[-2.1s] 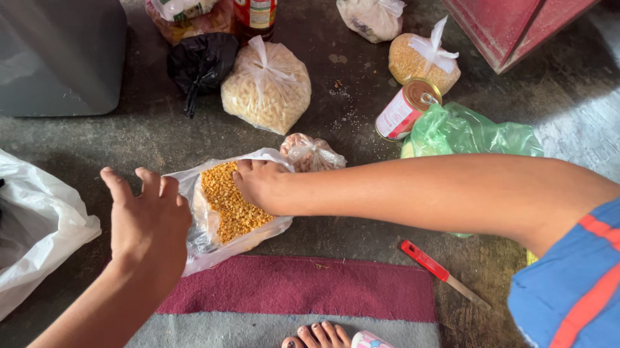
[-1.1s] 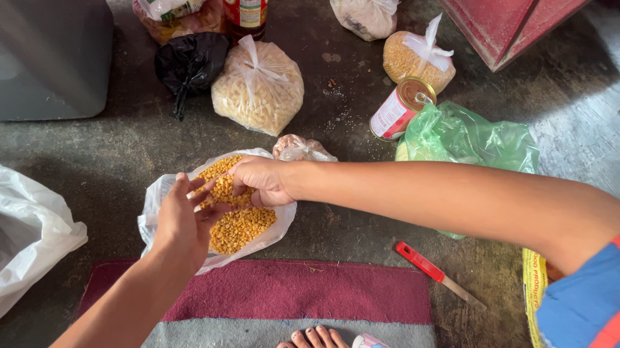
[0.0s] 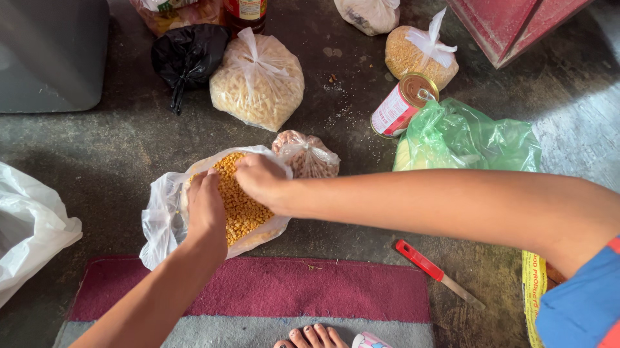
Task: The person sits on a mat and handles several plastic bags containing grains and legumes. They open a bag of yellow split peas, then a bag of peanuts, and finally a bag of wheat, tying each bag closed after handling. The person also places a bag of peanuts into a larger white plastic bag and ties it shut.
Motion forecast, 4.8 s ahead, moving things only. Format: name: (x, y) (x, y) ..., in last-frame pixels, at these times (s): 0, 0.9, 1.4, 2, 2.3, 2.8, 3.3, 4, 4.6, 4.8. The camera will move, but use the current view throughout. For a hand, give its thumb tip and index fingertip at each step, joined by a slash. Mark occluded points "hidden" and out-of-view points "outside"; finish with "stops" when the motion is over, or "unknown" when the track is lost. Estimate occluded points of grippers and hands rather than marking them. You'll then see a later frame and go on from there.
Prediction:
left hand: (210, 172)/(209, 171) (198, 182)/(207, 182) (207, 185)/(216, 181) (185, 177)/(209, 171) (182, 178)/(223, 177) (210, 170)/(230, 177) (196, 180)/(194, 185) (175, 179)/(181, 177) (165, 178)/(189, 181) (162, 177)/(194, 177)
right hand: (244, 177)/(241, 173) (238, 183)/(230, 183) (232, 168)/(236, 174) (239, 177)/(233, 182) (240, 181)/(234, 181) (238, 184)/(227, 193) (238, 243)/(214, 194) (221, 180)/(220, 188) (225, 178)/(208, 187) (226, 179)/(206, 190)

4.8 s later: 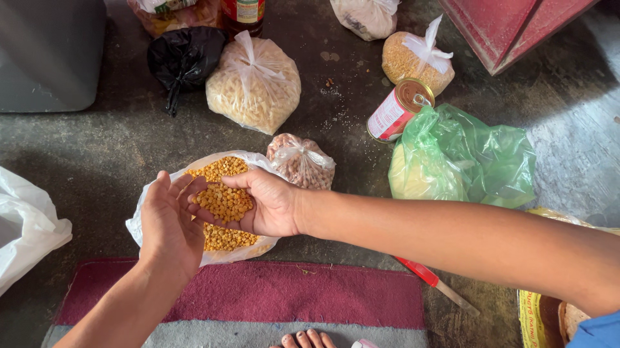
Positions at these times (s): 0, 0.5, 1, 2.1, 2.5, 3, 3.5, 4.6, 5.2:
clear bag of yellow split peas: (217, 208) (217, 208) (221, 208) (226, 194) (232, 196) (231, 198) (231, 197) (221, 202) (228, 201)
left hand: (159, 174)/(192, 175) (182, 176)/(186, 174) (195, 258)/(186, 217) (210, 164)/(211, 114) (203, 169)/(202, 111) (213, 165)/(197, 131) (198, 156)/(191, 141) (159, 160)/(150, 162) (225, 155)/(218, 156)
right hand: (224, 178)/(203, 188) (211, 164)/(222, 169) (279, 203)/(273, 184) (231, 138)/(218, 109) (226, 148)/(221, 158) (221, 132)/(206, 135) (231, 163)/(235, 158) (252, 223)/(278, 245) (232, 154)/(230, 167)

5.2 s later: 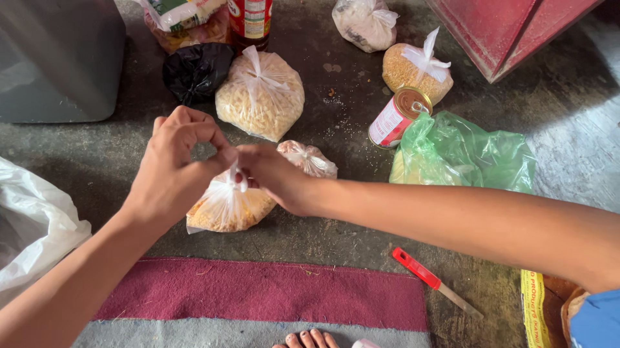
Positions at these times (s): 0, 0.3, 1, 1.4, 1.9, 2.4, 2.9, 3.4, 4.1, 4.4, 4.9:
clear bag of yellow split peas: (230, 201) (230, 203) (231, 209) (233, 209) (220, 206) (226, 214) (232, 216) (238, 218) (263, 175) (287, 148) (265, 147)
white plastic carrier bag: (34, 224) (34, 224) (34, 224) (34, 224) (34, 224) (34, 224) (34, 224) outside outside (121, 146) (127, 171)
left hand: (227, 158)/(221, 160) (222, 153)/(228, 141) (243, 194)/(254, 177) (221, 170)/(236, 159) (191, 162)/(195, 161) (123, 182)/(117, 166) (4, 247)/outside (25, 266)/outside (87, 193)/(28, 148) (133, 200)/(133, 173) (144, 229)/(112, 163)
right hand: (235, 158)/(233, 171) (225, 178)/(215, 181) (245, 186)/(244, 181) (233, 163)/(237, 165) (233, 200)/(243, 198) (257, 230)/(212, 189) (262, 224)/(195, 192) (246, 217)/(234, 193) (293, 158)/(270, 167) (320, 138)/(291, 144) (307, 134)/(275, 140)

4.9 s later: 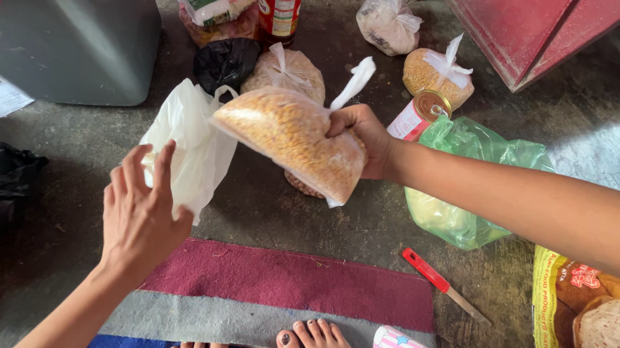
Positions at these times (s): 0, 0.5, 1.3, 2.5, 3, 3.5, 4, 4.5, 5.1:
clear bag of yellow split peas: (294, 140) (265, 150) (273, 145) (312, 143) (292, 160) (284, 171) (269, 181) (279, 158) (254, 138)
white plastic carrier bag: (189, 147) (166, 140) (203, 196) (237, 162) (228, 167) (229, 167) (243, 121) (247, 150) (257, 140)
left hand: (176, 209)/(154, 145) (146, 140)/(129, 142) (157, 197)/(167, 177) (190, 231)/(213, 207) (231, 239)/(191, 206) (191, 180)/(190, 177) (218, 118)/(226, 113) (247, 157)/(264, 156) (203, 140)/(223, 127)
right hand: (335, 130)/(303, 134) (304, 136)/(276, 145) (291, 131)/(277, 139) (335, 135)/(311, 138) (324, 151)/(307, 156) (317, 158)/(294, 165) (294, 170)/(273, 174) (273, 150)/(264, 156) (245, 150)/(257, 137)

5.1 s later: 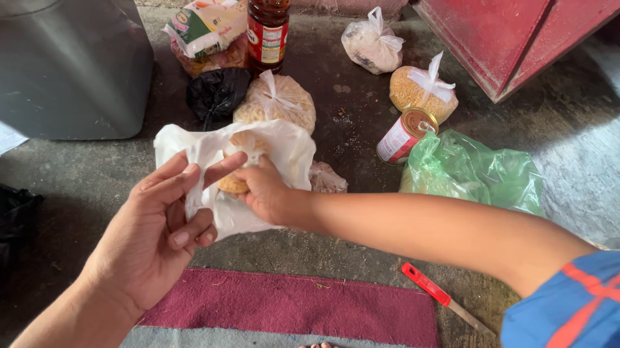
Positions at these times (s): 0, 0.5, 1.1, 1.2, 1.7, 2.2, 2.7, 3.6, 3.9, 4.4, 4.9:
clear bag of yellow split peas: (242, 162) (81, 182) stops
white plastic carrier bag: (237, 174) (219, 175) (228, 173) (228, 173) (228, 173) (120, 169) (88, 194) stops
small clear bag of peanuts: (326, 180) (326, 180) (326, 180) (335, 191) (326, 195) (278, 225) (256, 237) (265, 223) (271, 226) (269, 230) (266, 233)
left hand: (189, 171)/(209, 156) (158, 175)/(160, 149) (293, 210)/(299, 164) (289, 214)/(312, 178) (204, 172)/(222, 119) (75, 137)/(78, 133) (225, 210)/(228, 199) (253, 224)/(251, 215) (260, 222)/(258, 216) (249, 217)/(254, 222) (249, 218)/(245, 231)
right hand: (236, 173)/(248, 159) (277, 183)/(251, 145) (334, 181)/(321, 143) (326, 191)/(311, 152) (319, 183)/(307, 171) (285, 204)/(286, 192) (264, 223)/(265, 226) (274, 217)/(265, 219) (266, 202)/(262, 197) (266, 220)/(250, 204) (257, 224)/(241, 206)

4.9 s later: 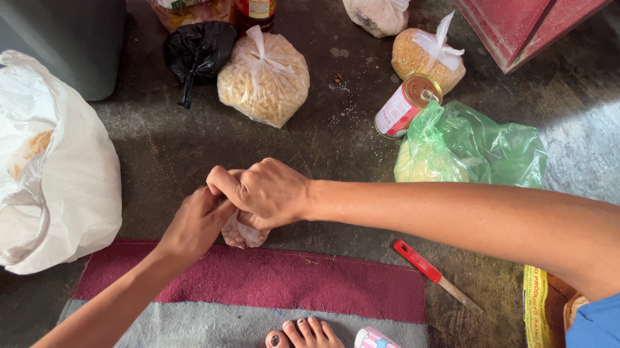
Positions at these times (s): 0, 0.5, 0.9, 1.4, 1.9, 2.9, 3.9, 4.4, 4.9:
small clear bag of peanuts: (245, 222) (237, 213) (238, 215) (238, 213) (229, 220) (234, 212) (212, 211) (196, 214) (197, 211)
left hand: (236, 198)/(231, 212) (215, 189)/(227, 196) (227, 192)/(223, 199) (219, 188)/(217, 197) (218, 195)/(216, 191) (216, 213)/(208, 176) (188, 208)/(198, 193) (171, 161)/(182, 162) (153, 160)/(147, 146)
right hand: (243, 205)/(225, 186) (237, 198)/(234, 186) (247, 194)/(249, 186) (246, 204)/(250, 198) (235, 225)/(240, 214) (267, 194)/(255, 192) (271, 223)/(260, 207) (223, 220)/(195, 182) (299, 210)/(282, 210)

